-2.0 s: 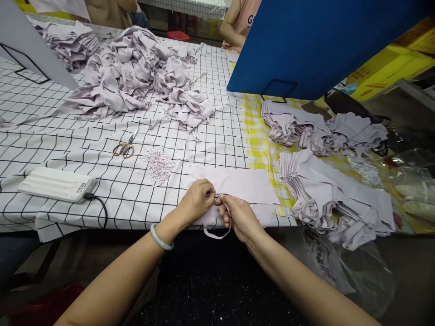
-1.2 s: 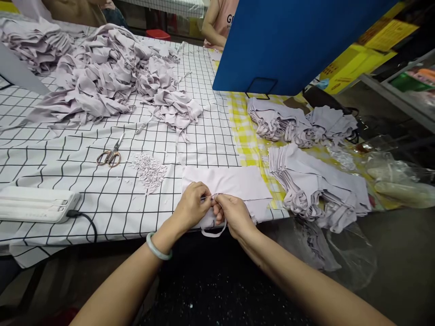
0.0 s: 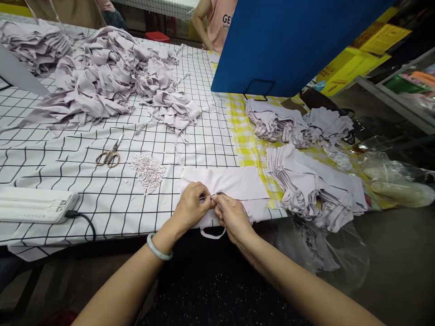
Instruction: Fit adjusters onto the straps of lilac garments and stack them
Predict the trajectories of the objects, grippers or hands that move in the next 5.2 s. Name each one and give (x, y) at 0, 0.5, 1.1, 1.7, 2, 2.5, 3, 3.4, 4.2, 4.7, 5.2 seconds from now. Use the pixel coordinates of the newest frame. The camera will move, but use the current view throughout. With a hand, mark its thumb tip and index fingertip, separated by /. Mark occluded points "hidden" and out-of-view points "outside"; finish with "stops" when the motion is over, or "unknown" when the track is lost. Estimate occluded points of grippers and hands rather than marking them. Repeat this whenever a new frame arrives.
lilac strapped garment: (224, 188) (225, 189) (220, 188) (212, 191) (222, 189) (361, 190) (307, 170) (305, 175) (328, 176) stops
left hand: (208, 196)/(208, 202) (208, 197)/(208, 202) (189, 176)/(184, 170) (192, 180)/(186, 174) (205, 189)/(201, 181) (367, 160)/(341, 149) (297, 145)/(295, 136) (309, 162)/(308, 151) (327, 168)/(317, 158) stops
right hand: (214, 197)/(215, 205) (214, 198)/(215, 206) (264, 192)/(260, 189) (249, 173)/(254, 173) (293, 181)/(289, 175) outside (371, 179)/(372, 173) (338, 169)/(330, 163) (333, 208)/(342, 209) (345, 222)/(347, 223) (327, 192)/(325, 195)

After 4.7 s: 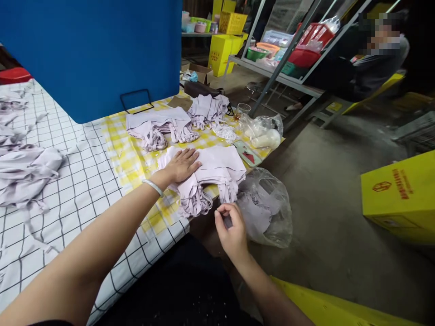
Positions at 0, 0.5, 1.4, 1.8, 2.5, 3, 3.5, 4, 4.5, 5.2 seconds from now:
lilac strapped garment: (209, 167) (208, 167) (204, 165) (206, 165) (194, 180) stops
lilac strapped garment: hidden hidden hidden hidden hidden hidden outside (77, 259) (43, 298) (91, 266)
left hand: (200, 163)/(198, 153) (200, 164)/(197, 153) (227, 164)/(223, 156) (226, 165)/(221, 155) (194, 164)/(192, 157) (42, 218)/(51, 202) outside (23, 291)/(32, 272) (57, 317)/(59, 298) (48, 276)/(32, 262)
right hand: (217, 213)/(217, 214) (197, 193)/(198, 195) (244, 196)/(245, 196) (249, 205)/(248, 204) (219, 159)/(216, 157) (51, 186)/(62, 180) outside (122, 202)/(130, 197) outside (107, 239)/(106, 233)

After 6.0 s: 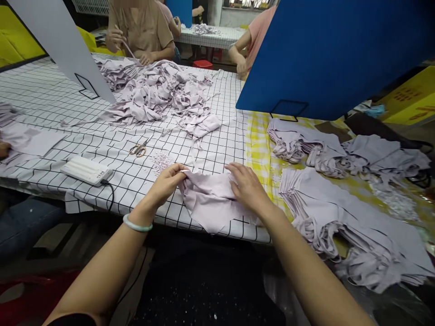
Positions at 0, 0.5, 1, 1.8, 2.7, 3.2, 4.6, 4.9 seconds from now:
lilac strapped garment: (211, 197) (208, 197) (222, 200) (222, 193) (232, 216) (235, 250) (222, 199) (217, 199)
left hand: (189, 175)/(189, 176) (191, 170)/(190, 166) (186, 189)/(192, 182) (179, 192)/(187, 185) (186, 197)/(187, 199) unknown
right hand: (233, 184)/(225, 176) (235, 193)/(232, 190) (258, 196)/(259, 187) (276, 182)/(267, 174) (281, 218)/(285, 221) (327, 255)/(337, 252) (256, 250)/(254, 243) (264, 258)/(259, 261)

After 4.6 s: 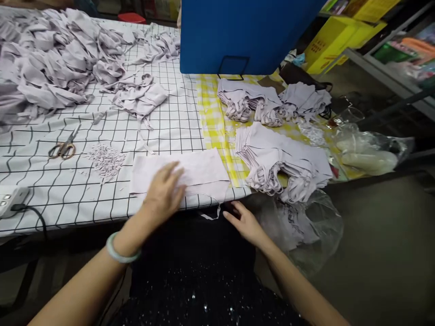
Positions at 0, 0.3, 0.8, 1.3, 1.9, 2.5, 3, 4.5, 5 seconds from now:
lilac strapped garment: (182, 177) (179, 179) (180, 179) (177, 179) (178, 179) (178, 173) (176, 170) (183, 180) (179, 188)
left hand: (185, 187)/(187, 170) (215, 200)/(224, 198) (225, 203)/(229, 202) (221, 206)/(226, 207) (206, 209)/(203, 212) (190, 181)/(194, 183) (191, 175)/(191, 180) (189, 177)/(195, 164) (152, 223)/(162, 214)
right hand: (224, 210)/(223, 204) (230, 215)/(227, 217) (283, 241)/(268, 239) (238, 158)/(230, 164) (205, 211)/(209, 224) (198, 182)/(195, 187) (197, 175)/(195, 181) (215, 221)/(214, 213) (165, 249)/(168, 257)

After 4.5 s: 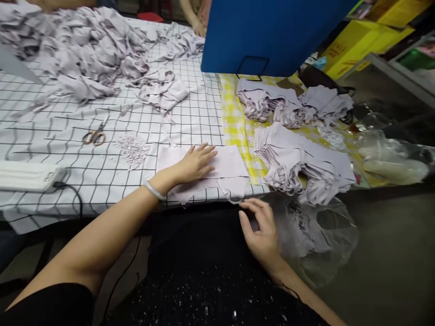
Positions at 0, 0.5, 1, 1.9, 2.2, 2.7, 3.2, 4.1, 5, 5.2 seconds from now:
lilac strapped garment: (203, 172) (201, 178) (197, 179) (199, 172) (198, 172) (193, 174) (196, 176) (200, 172) stops
left hand: (209, 168)/(215, 157) (173, 210)/(183, 201) (183, 208)/(185, 201) (184, 213)/(186, 210) (188, 220)/(194, 211) (186, 206)/(194, 207) (172, 192)/(179, 190) (175, 180)/(180, 180) (175, 175)/(176, 179) (175, 175)/(176, 179)
right hand: (235, 213)/(233, 205) (187, 234)/(188, 243) (195, 275)/(183, 288) (196, 253)/(184, 260) (200, 207)/(188, 193) (199, 148)/(198, 153) (174, 195)/(176, 208) (180, 185)/(181, 195) (177, 176)/(178, 183) (176, 178)/(178, 185)

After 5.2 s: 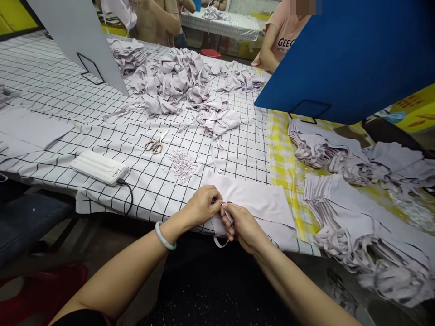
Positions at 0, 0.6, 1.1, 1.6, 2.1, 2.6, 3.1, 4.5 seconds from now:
lilac strapped garment: (250, 206) (245, 206) (246, 207) (245, 205) (248, 204) (349, 247) outside (404, 222)
left hand: (219, 201)/(220, 206) (210, 207)/(216, 186) (206, 208)/(203, 181) (227, 200)/(226, 180) (213, 181)/(214, 179) (282, 200)/(269, 186) outside/(399, 185) (367, 256)/(355, 254)
right hand: (223, 206)/(223, 213) (283, 216)/(283, 217) (289, 208)/(290, 212) (274, 204)/(278, 188) (290, 197)/(293, 199) outside outside (380, 199)/(363, 186)

